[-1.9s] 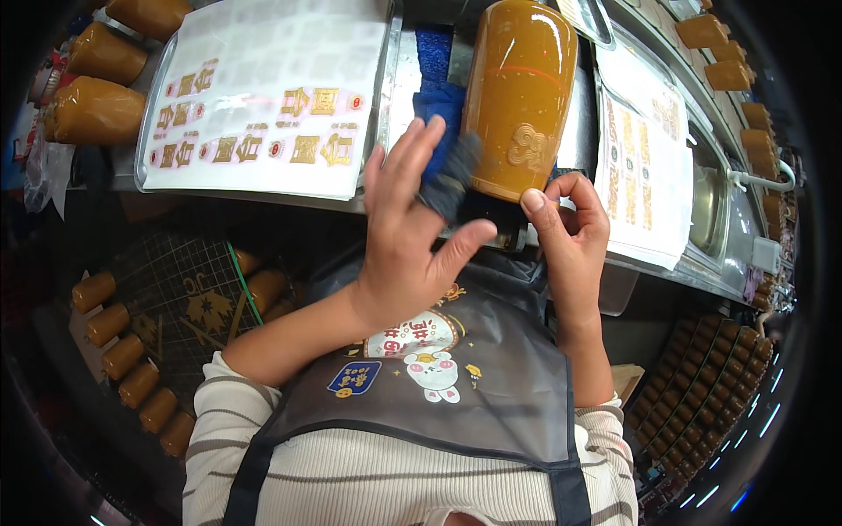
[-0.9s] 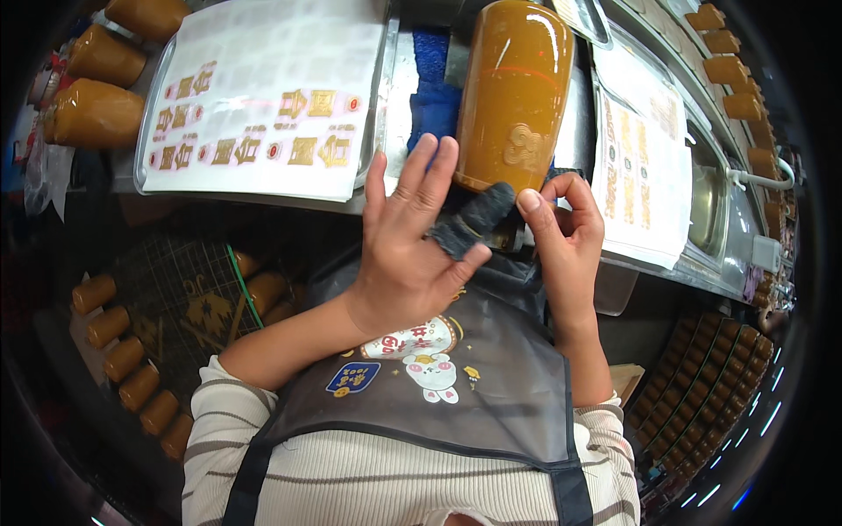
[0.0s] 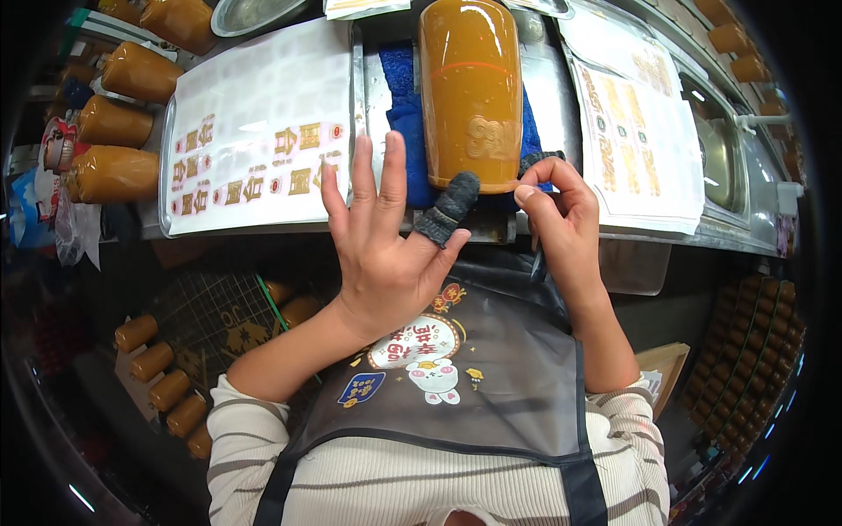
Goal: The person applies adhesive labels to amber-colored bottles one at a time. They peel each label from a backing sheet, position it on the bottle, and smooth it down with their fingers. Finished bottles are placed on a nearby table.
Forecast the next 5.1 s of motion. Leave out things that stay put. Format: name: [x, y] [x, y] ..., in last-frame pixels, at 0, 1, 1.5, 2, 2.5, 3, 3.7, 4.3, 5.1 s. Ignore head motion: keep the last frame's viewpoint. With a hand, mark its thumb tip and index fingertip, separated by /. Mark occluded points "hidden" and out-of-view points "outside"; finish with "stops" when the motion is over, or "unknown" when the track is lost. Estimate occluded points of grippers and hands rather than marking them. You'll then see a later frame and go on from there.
thin gold strip label: [497, 188] [493, 190] [519, 188] [487, 190] stops
dark blue scraper card: [537, 260] [561, 270] [560, 266] [559, 262] [558, 259] [547, 267] hidden hidden [558, 262]
left hand: [448, 236]/[446, 204] [440, 232]/[432, 203] [477, 195]/[499, 162] [433, 223]/[430, 195] [472, 207]/[486, 188] [441, 200]/[447, 160] [443, 213]/[438, 169] [467, 203]/[454, 151] [435, 237]/[428, 192]

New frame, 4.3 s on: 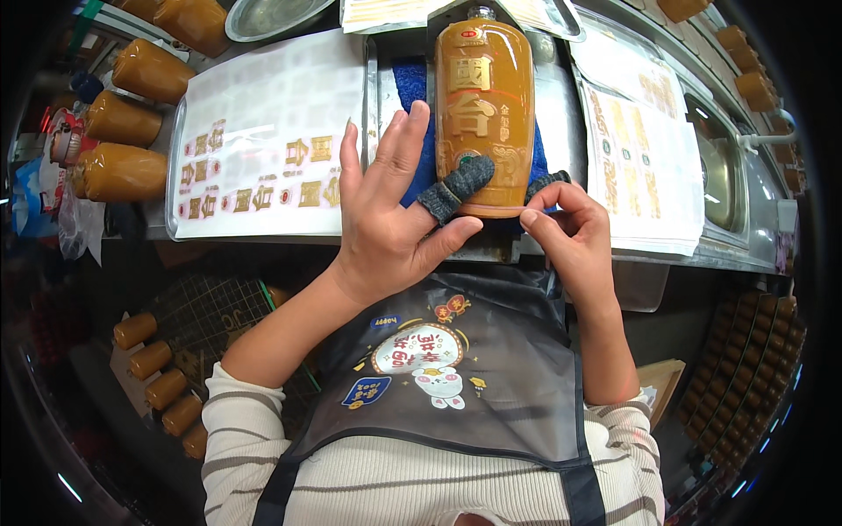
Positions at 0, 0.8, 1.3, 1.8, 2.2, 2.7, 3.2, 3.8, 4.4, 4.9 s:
thin gold strip label: [492, 210] [491, 210] [472, 208] [482, 211] [496, 212] [510, 209] [492, 211] [484, 208] [495, 209] [491, 207]
left hand: [473, 224]/[463, 173] [440, 255]/[435, 211] [463, 242]/[477, 218] [464, 222]/[455, 161] [446, 238]/[449, 198] [480, 211]/[504, 165] [447, 244]/[441, 209] [475, 215]/[477, 150] [459, 240]/[456, 211] [481, 210]/[484, 149]

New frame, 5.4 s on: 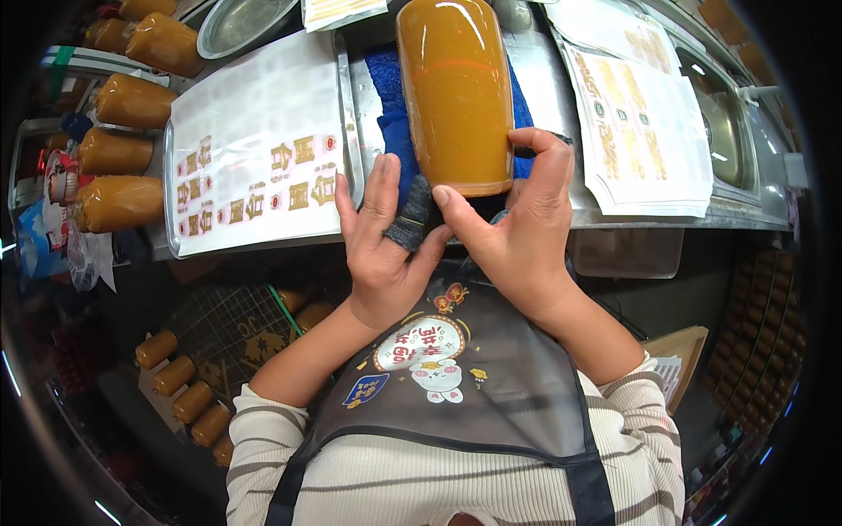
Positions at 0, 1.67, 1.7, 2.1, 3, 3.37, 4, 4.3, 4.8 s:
amber bottle: [455, 95] [429, 110] [427, 111] [425, 108] [417, 102] [420, 98] [455, 87] [448, 90] [440, 105]
thin gold strip label: [474, 188] [448, 183] [448, 183] [448, 183] [448, 183] [443, 181] hidden hidden hidden
dark blue scraper card: hidden [477, 262] [472, 263] [482, 261] [492, 251] hidden hidden hidden [669, 86]
left hand: [439, 229]/[421, 193] [417, 218]/[414, 185] [414, 219]/[412, 185] [421, 221]/[412, 207] [427, 213]/[434, 192] [421, 204]/[422, 159] [445, 184]/[443, 111] [440, 193]/[403, 105] [465, 210]/[411, 104]
right hand: [446, 196]/[514, 134] [469, 176]/[485, 136] [466, 175]/[483, 136] [469, 177]/[482, 137] [488, 174]/[486, 141] [481, 228]/[471, 206] [490, 246]/[474, 225] [453, 266]/[438, 248] [660, 51]/[660, 39]

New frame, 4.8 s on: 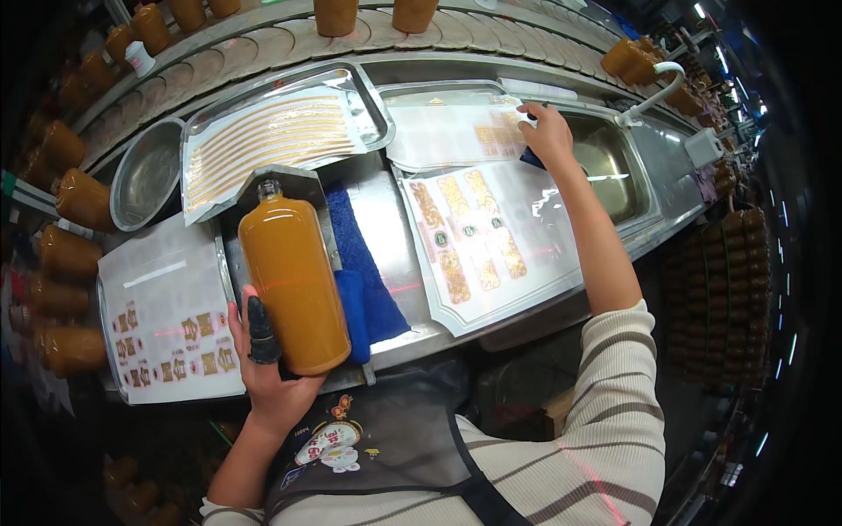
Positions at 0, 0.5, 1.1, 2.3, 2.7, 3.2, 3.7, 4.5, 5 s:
square gold character label: [518, 117] [506, 118] [510, 106] [525, 127] [370, 236] [309, 316] [300, 269] [298, 265] [302, 261]
dark blue scraper card: [531, 156] [538, 137] [543, 138] [571, 180] [478, 283] [421, 332] [362, 298] [369, 352] [373, 357]
right hand: [520, 124]/[521, 110] [514, 118]/[517, 105] [517, 111]/[521, 108] [550, 125]/[554, 126] [401, 219]/[404, 209] [323, 282]/[320, 271] [296, 233]/[299, 220] [311, 298]/[341, 265] [315, 294]/[343, 263]

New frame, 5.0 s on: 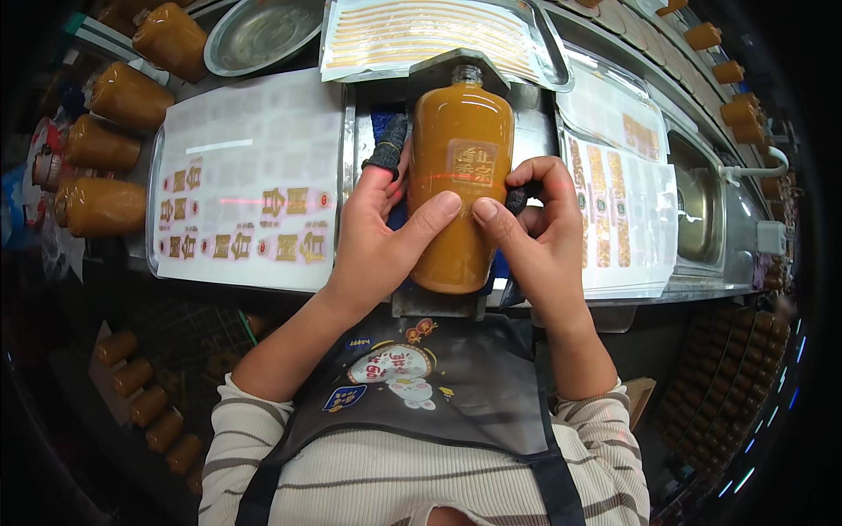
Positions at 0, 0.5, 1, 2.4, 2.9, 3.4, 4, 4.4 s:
dark blue scraper card: [513, 292] [511, 291] [513, 292] [535, 278] [556, 191] [479, 288] [455, 286] [535, 179]
left hand: [450, 188]/[417, 184] [451, 192]/[419, 185] [452, 195]/[421, 183] [448, 175]/[430, 159] [473, 217]/[432, 138] [433, 199]/[423, 139] [409, 186]/[418, 138] [464, 189]/[469, 140]
right hand: [477, 203]/[510, 183] [477, 201]/[510, 180] [478, 203]/[511, 183] [509, 180]/[523, 179] [555, 198]/[579, 153] [504, 284]/[501, 273] [503, 249]/[519, 242] [525, 231]/[530, 214]

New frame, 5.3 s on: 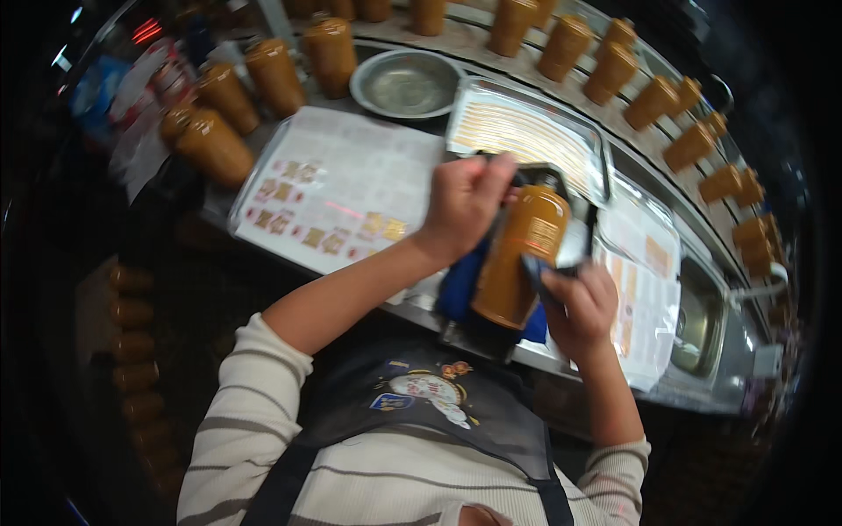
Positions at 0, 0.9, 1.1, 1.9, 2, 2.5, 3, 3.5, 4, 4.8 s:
amber bottle: [521, 254] [413, 301] [214, 379] [169, 477] [168, 477] [167, 485] stops
left hand: [515, 162]/[506, 196] [341, 255]/[340, 242] [191, 392]/[185, 395] [159, 485]/[161, 491] [156, 482]/[157, 489] [139, 454]/[141, 462] [140, 457]/[141, 463] [138, 406]/[131, 409] [139, 354]/[127, 354] [239, 113]/[192, 118]
right hand: [550, 288]/[557, 282] [446, 353]/[430, 302] [355, 332]/[295, 286] [440, 177]/[417, 137] [432, 184]/[411, 143] [415, 214]/[392, 175] [442, 225]/[425, 186] [458, 239]/[446, 199] [506, 264]/[500, 222] [549, 301]/[556, 264]

